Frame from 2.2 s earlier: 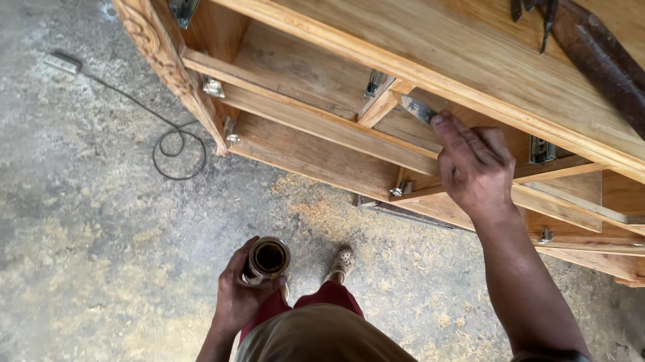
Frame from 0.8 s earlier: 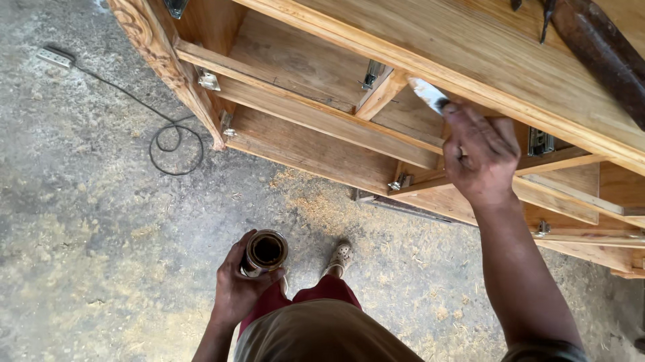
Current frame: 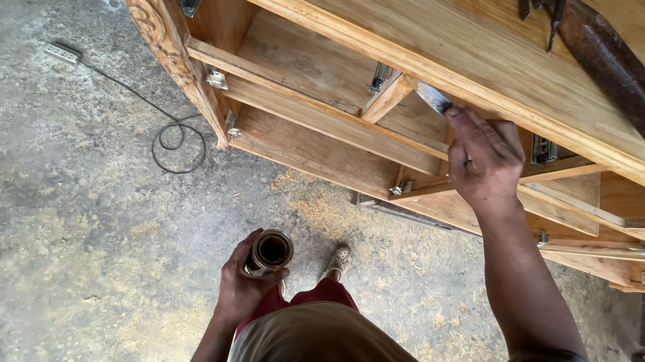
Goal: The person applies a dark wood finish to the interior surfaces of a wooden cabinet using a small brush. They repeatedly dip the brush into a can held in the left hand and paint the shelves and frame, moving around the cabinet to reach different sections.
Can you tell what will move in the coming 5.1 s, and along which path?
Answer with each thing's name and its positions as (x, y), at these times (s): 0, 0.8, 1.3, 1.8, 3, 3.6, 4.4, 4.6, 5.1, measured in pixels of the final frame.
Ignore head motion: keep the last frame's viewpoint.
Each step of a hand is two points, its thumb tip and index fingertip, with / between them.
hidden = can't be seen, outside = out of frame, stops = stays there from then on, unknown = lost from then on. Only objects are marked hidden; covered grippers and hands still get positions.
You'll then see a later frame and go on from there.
small open can with yellow label: (269, 252) (267, 250) (268, 254) (271, 257) (266, 255) (279, 256) (283, 256) (280, 252) (286, 250)
small knife with dark handle: (436, 101) (429, 107) (429, 110) (408, 120) (418, 112) (411, 110) (425, 104) (437, 119) (425, 118)
left hand: (286, 269)/(262, 230) (285, 266)/(261, 226) (284, 266)/(260, 228) (288, 269)/(263, 230) (283, 272)/(258, 231) (296, 271)/(270, 231) (302, 273)/(275, 233) (299, 269)/(274, 230) (303, 268)/(278, 228)
right hand: (464, 131)/(453, 116) (456, 127)/(447, 115) (462, 133)/(452, 118) (442, 142)/(427, 125) (432, 125)/(430, 122) (426, 119)/(428, 108) (449, 113)/(442, 106) (463, 137)/(454, 128) (464, 137)/(447, 125)

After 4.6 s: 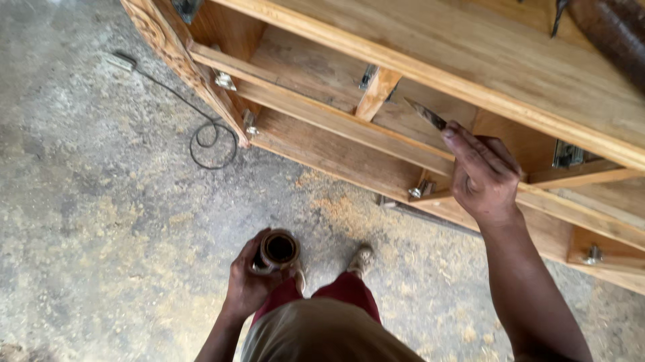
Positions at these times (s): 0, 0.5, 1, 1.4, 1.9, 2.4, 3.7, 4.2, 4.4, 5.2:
small knife with dark handle: (432, 119) (418, 118) (403, 116) (405, 122) (399, 124) (407, 117) (412, 108) (404, 114) (415, 113) (395, 134)
right hand: (463, 138)/(449, 128) (460, 138)/(438, 125) (443, 148)/(423, 129) (435, 142)/(418, 127) (435, 149)/(417, 128) (432, 146)/(418, 129) (443, 139)/(423, 121) (439, 144)/(421, 124) (438, 149)/(422, 128) (428, 152)/(411, 132)

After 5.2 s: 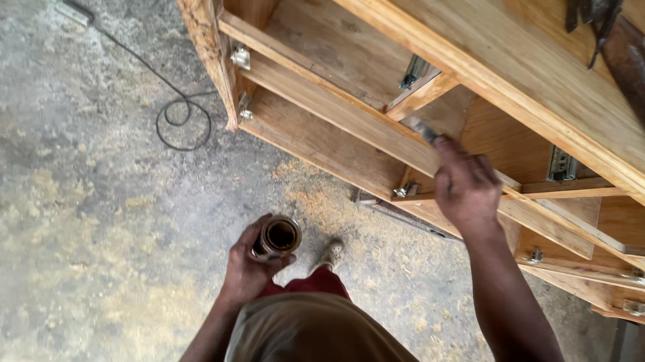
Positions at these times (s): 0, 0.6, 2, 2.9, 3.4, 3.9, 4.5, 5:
small open can with yellow label: (276, 238) (274, 227) (273, 228) (275, 232) (274, 228) (288, 255) (191, 260) (219, 250)
small knife with dark handle: (425, 132) (442, 115) (441, 114) (444, 130) (375, 229) (364, 242) (293, 251) (299, 298)
left hand: (294, 251)/(273, 211) (290, 246)/(269, 205) (288, 249)/(267, 208) (290, 252)/(270, 210) (288, 249)/(271, 205) (304, 275)/(281, 226) (212, 283)/(187, 237) (227, 280)/(227, 227)
right hand: (452, 153)/(444, 133) (466, 145)/(460, 127) (464, 145)/(457, 126) (466, 162)/(454, 141) (387, 242)/(383, 227) (377, 256)/(372, 241) (304, 264)/(297, 247) (306, 314)/(306, 295)

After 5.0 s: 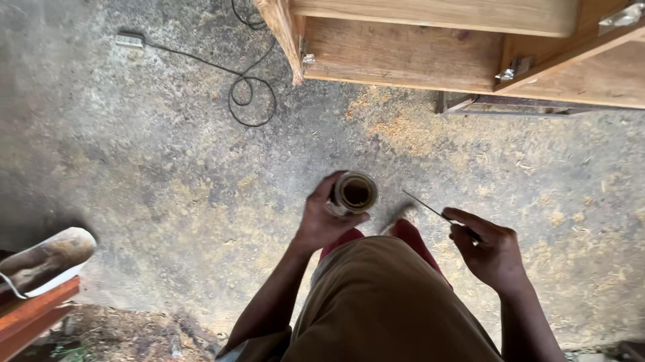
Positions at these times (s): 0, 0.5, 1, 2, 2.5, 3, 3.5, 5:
small open can with yellow label: (352, 194) (469, 237) (584, 256) outside outside outside outside outside
small knife with dark handle: (441, 216) (547, 268) (641, 291) outside outside outside outside outside
left hand: (369, 217)/(350, 172) (482, 263)/(462, 215) (596, 284)/(584, 235) outside outside outside outside outside
right hand: (453, 228)/(449, 211) (559, 278)/(559, 264) outside outside outside outside outside outside

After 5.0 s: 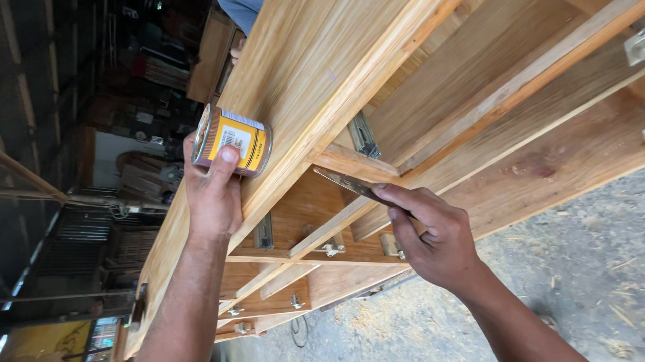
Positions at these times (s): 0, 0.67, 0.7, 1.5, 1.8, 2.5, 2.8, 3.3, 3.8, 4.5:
small knife with dark handle: (359, 187) (337, 170) (338, 172) (330, 169) (333, 170) (323, 181) (321, 187) (341, 172) (349, 173) (347, 165)
left hand: (229, 151)/(213, 128) (230, 148)/(218, 128) (230, 148)/(218, 127) (227, 146)/(214, 123) (226, 146)/(214, 124) (227, 148)/(213, 124) (232, 148)/(217, 125) (235, 150)/(218, 127) (240, 145)/(223, 124) (243, 144)/(223, 121)
right hand: (393, 211)/(380, 190) (362, 195)/(351, 182) (361, 197)/(352, 183) (351, 205)/(340, 190) (359, 209)/(347, 187) (347, 210)/(335, 194) (351, 204)/(340, 185) (382, 197)/(362, 181) (371, 191)/(362, 168) (373, 186)/(360, 171)

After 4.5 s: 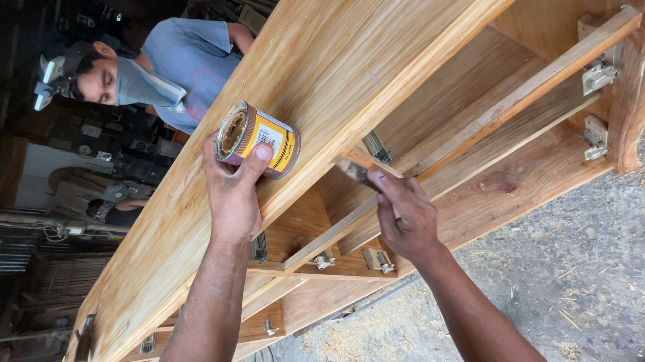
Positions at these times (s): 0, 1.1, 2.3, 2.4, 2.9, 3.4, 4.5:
small open can with yellow label: (258, 140) (259, 139) (259, 140) (260, 143) (260, 145) (259, 141) (298, 208)
small knife with dark handle: (360, 174) (376, 172) (372, 164) (386, 161) (370, 170) (370, 171) outside
left hand: (264, 149)/(239, 127) (266, 149)/(240, 127) (268, 151)/(241, 128) (268, 151)/(241, 128) (269, 152)/(242, 129) (269, 152)/(242, 130) (330, 243)/(290, 181)
right hand: (381, 196)/(377, 178) (394, 192)/(394, 169) (408, 175)/(393, 165) (412, 173)/(397, 165) (403, 179)/(388, 168) (412, 177)/(395, 168) outside

